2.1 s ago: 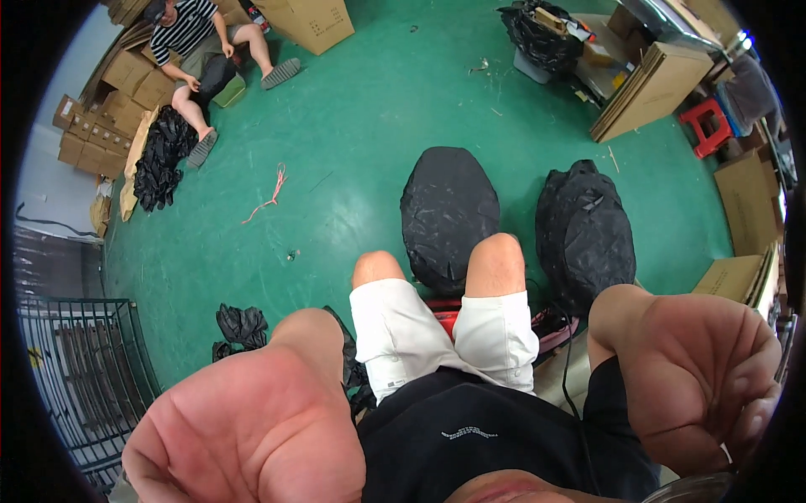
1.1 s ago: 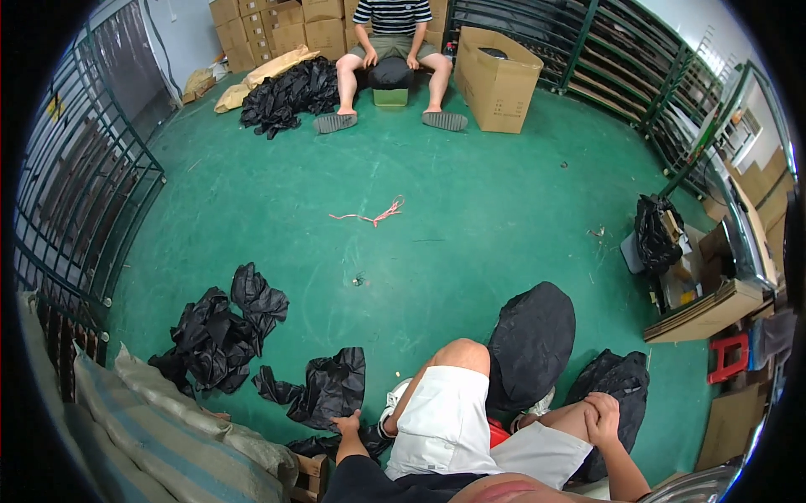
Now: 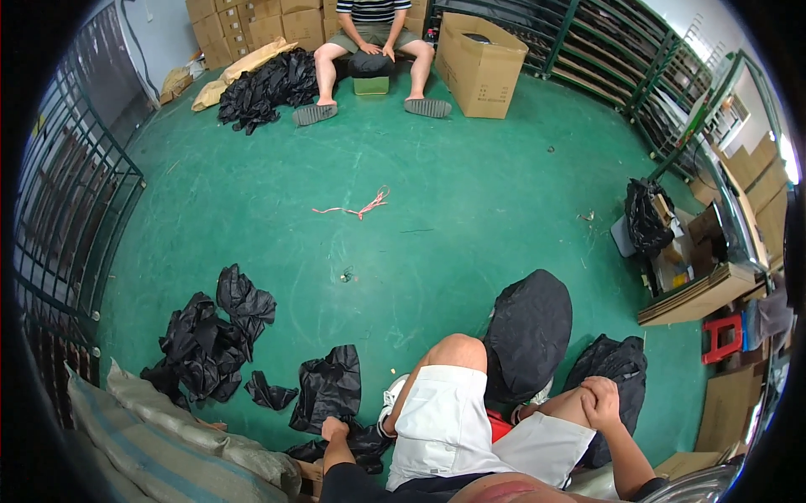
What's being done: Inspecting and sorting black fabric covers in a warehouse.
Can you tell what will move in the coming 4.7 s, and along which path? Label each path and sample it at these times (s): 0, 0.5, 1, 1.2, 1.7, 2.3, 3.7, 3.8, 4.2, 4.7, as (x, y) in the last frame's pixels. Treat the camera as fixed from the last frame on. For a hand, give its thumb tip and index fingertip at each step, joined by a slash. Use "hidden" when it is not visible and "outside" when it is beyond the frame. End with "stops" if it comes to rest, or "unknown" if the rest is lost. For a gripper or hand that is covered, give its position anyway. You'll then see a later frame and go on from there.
black fabric cover: (327, 387) (327, 379) (480, 255) (572, 282) (556, 302) (557, 301) (564, 300) (564, 300) (559, 305) (561, 311)
left hand: (342, 425)/(334, 424) (298, 392)/(295, 395) (491, 286)/(486, 298) (579, 291)/(572, 294) (567, 292)/(554, 295) (569, 303)/(557, 285) (562, 299)/(565, 270) (562, 299)/(568, 267) (552, 297)/(566, 284) (572, 302)/(567, 300)
right hand: (583, 397)/(586, 386) (523, 362)/(526, 343) (508, 305)/(504, 287) (564, 275)/(539, 269) (546, 297)/(548, 288) (554, 308)/(563, 292) (560, 302)/(565, 289) (560, 302)/(565, 289) (568, 303)/(576, 292) (570, 302)/(582, 280)

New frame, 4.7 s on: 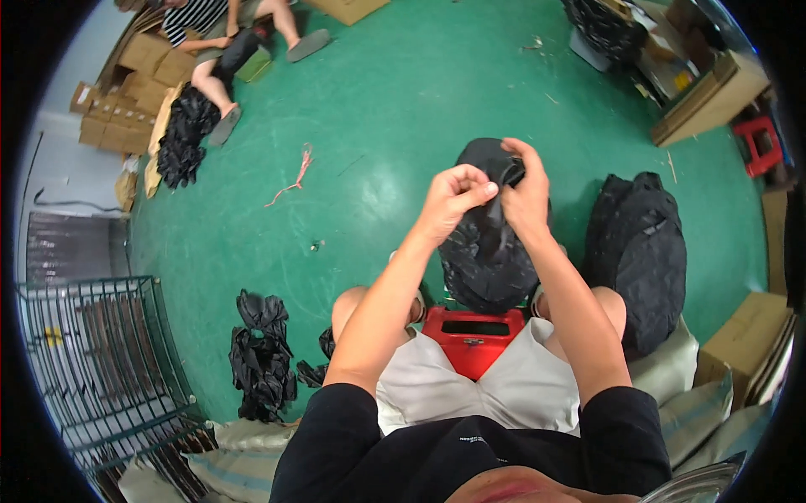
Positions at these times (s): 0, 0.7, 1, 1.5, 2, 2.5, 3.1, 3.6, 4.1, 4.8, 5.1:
black fabric cover: (494, 201) (491, 195) (477, 191) (476, 205) (474, 207) (496, 197) (488, 187) (505, 175) (454, 187) (492, 196) (487, 183)
left hand: (494, 188)/(490, 186) (476, 184)/(467, 179) (452, 176)/(447, 172) (482, 173)/(479, 167) (466, 182)/(466, 162) (485, 174)/(470, 174) (466, 172)/(455, 176) (492, 182)/(482, 171) (426, 168)/(418, 168) (488, 183)/(467, 188) (460, 175)/(451, 176)
right hand: (509, 180)/(511, 145) (509, 183)/(512, 151) (511, 170)/(516, 147) (503, 174)/(505, 158) (489, 192)/(494, 168) (515, 171)/(524, 167) (517, 176)/(526, 172) (527, 171)/(531, 166) (477, 192)/(494, 192) (505, 174)/(517, 181) (519, 180)/(526, 178)

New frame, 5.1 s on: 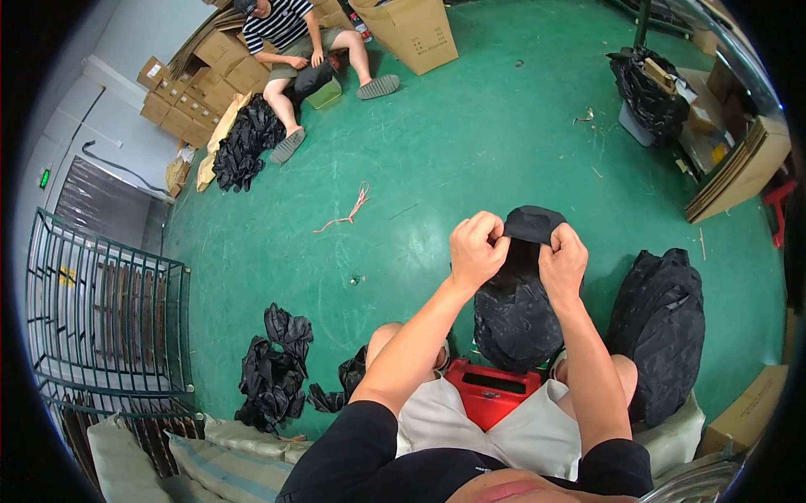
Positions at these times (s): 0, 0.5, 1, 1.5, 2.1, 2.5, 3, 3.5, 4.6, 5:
black fabric cover: (525, 245) (538, 240) (527, 232) (503, 230) (500, 232) (485, 274) (533, 243) (512, 258) (492, 250) (506, 262)
left hand: (502, 235)/(494, 235) (525, 250)/(515, 234) (487, 234)/(483, 222) (460, 215)/(457, 207) (454, 213)/(448, 205) (491, 200)/(462, 193) (536, 262)/(533, 221) (505, 233)/(512, 217) (467, 194)/(501, 201) (462, 191)/(485, 208)
right hand: (553, 245)/(560, 244) (562, 243)/(555, 226) (568, 241)/(563, 226) (537, 244)/(543, 244) (546, 235)/(540, 228) (518, 244)/(515, 261) (549, 223)/(537, 230) (537, 226)/(519, 231) (532, 244)/(506, 239) (555, 263)/(528, 245)

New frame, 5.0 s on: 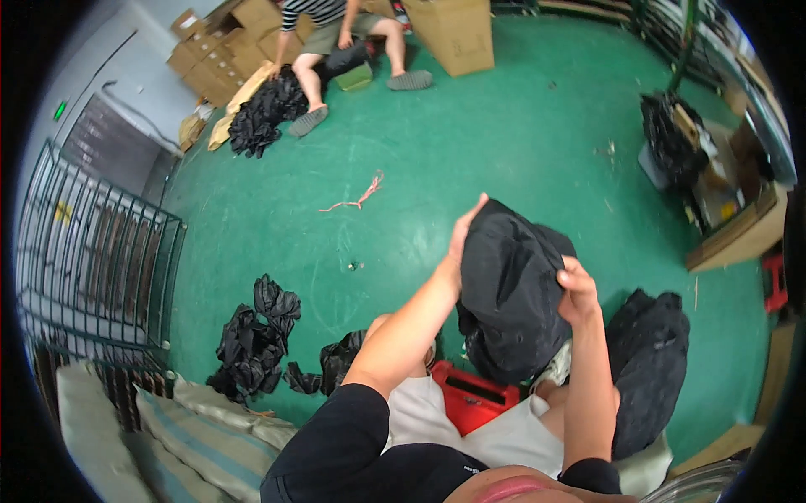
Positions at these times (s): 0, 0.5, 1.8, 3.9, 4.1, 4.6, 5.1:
black fabric cover: (510, 270) (522, 282) (570, 281) (572, 240) (549, 231) (551, 254) (541, 242)
left hand: (477, 195)/(499, 215) (493, 202)/(512, 217) (502, 299)/(540, 271) (502, 234)/(510, 220) (464, 200)/(463, 169) (494, 201)/(491, 184) (484, 195)/(484, 182)
right hand: (558, 278)/(534, 258) (598, 307)/(546, 260) (630, 245)/(610, 239) (617, 244)/(598, 228) (615, 228)/(593, 216) (626, 236)/(596, 220) (620, 242)/(602, 222)

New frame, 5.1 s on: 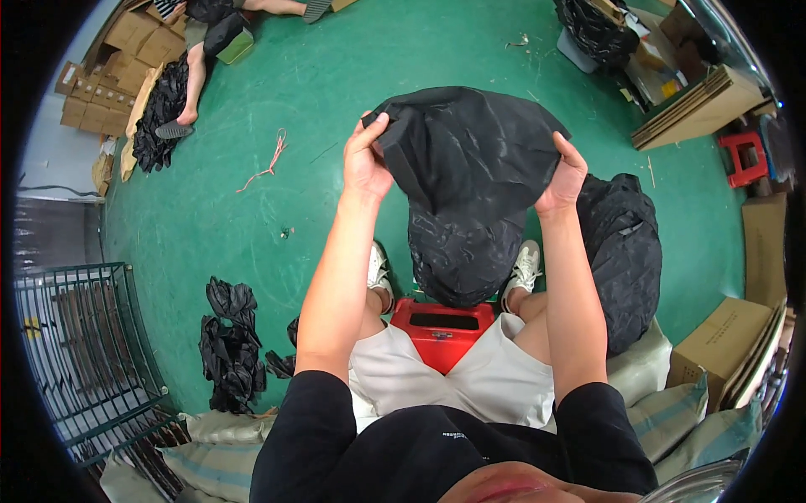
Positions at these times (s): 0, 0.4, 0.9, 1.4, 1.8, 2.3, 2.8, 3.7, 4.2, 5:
black fabric cover: (469, 151) (470, 148) (471, 174) (483, 98) (470, 180) (467, 206) (472, 208) (464, 201) stops
left hand: (385, 117)/(385, 104) (382, 120)/(376, 99) (409, 134)/(404, 122) (410, 111)/(392, 76) (441, 174)/(437, 174) (429, 219)/(419, 228) (435, 246)/(427, 254) (475, 236)/(465, 204) (469, 262)/(451, 231) (467, 276)/(448, 240)
right hand: (561, 136)/(534, 116) (565, 130)/(537, 112) (519, 140)/(508, 137) (564, 125)/(554, 105) (505, 182)/(514, 184) (514, 237)/(515, 245) (505, 247)/(511, 248) (444, 234)/(441, 210) (450, 238)/(449, 231) (431, 253)/(435, 239)

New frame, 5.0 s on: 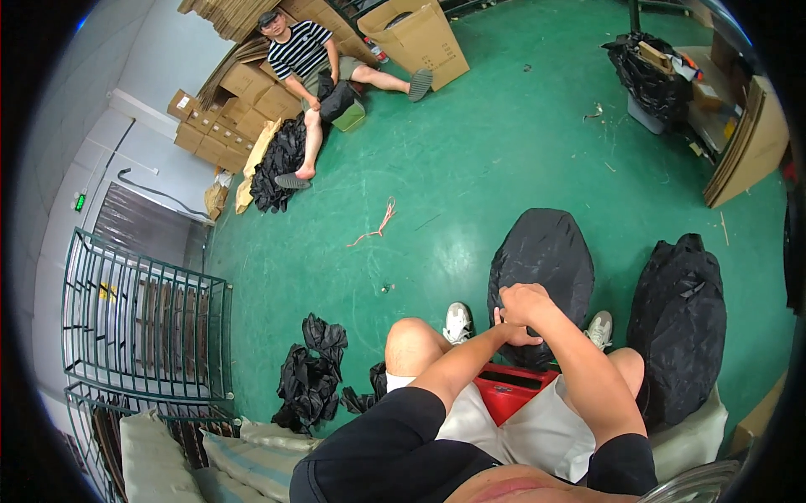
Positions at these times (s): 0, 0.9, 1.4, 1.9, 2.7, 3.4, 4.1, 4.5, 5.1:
right hand: (504, 312)/(510, 301) (510, 316)/(513, 304) (512, 321)/(517, 310) (525, 327)/(530, 319) (513, 324)/(515, 318) (507, 326)/(509, 314) (509, 296)/(516, 288) (518, 328)/(523, 317) (524, 327)/(527, 313)

